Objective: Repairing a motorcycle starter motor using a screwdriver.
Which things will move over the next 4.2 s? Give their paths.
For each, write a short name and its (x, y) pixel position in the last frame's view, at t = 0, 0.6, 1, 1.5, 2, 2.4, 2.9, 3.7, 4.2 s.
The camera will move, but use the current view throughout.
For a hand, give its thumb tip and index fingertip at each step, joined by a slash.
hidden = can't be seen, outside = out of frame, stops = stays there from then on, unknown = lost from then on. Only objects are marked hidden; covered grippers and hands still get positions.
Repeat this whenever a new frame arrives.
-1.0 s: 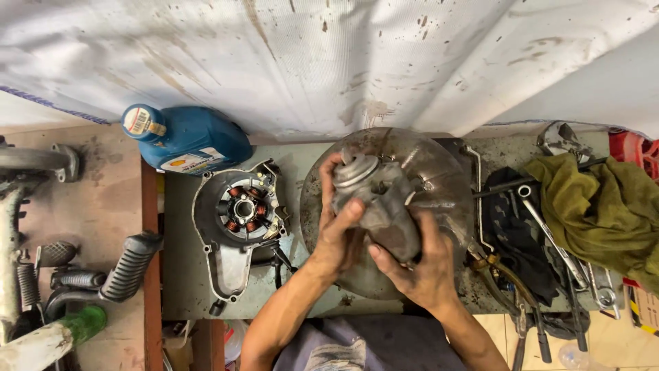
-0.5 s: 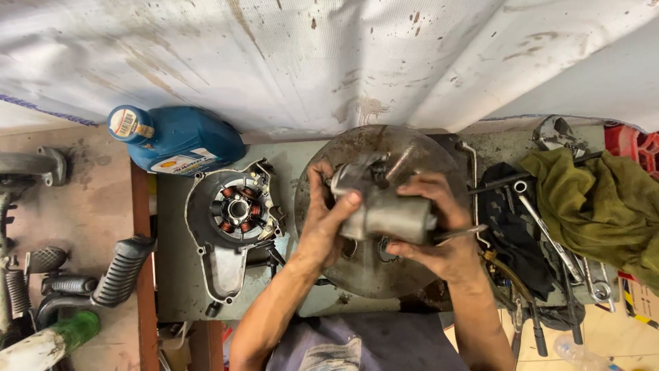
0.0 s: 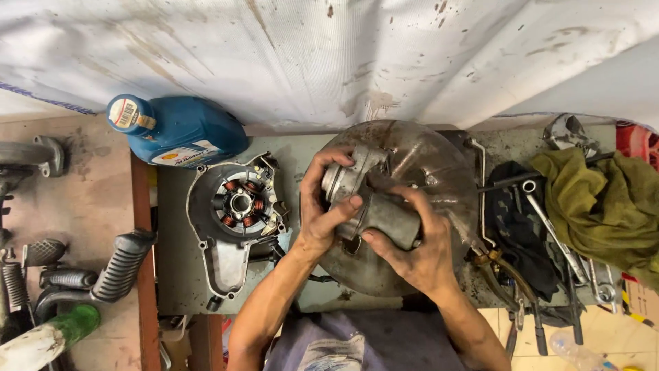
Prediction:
left hand: (354, 204)/(348, 164) (359, 210)/(351, 171) (354, 209)/(347, 170) (351, 209)/(344, 169) (320, 185)/(317, 143) (307, 176)/(321, 169) (298, 175)/(316, 167) (304, 172)/(323, 170) (297, 175)/(317, 170)
right hand: (366, 238)/(391, 200) (374, 244)/(397, 206) (369, 249)/(393, 208) (378, 246)/(396, 210) (380, 245)/(402, 204) (383, 246)/(406, 205) (370, 258)/(403, 218) (392, 257)/(405, 222) (393, 258)/(406, 224)

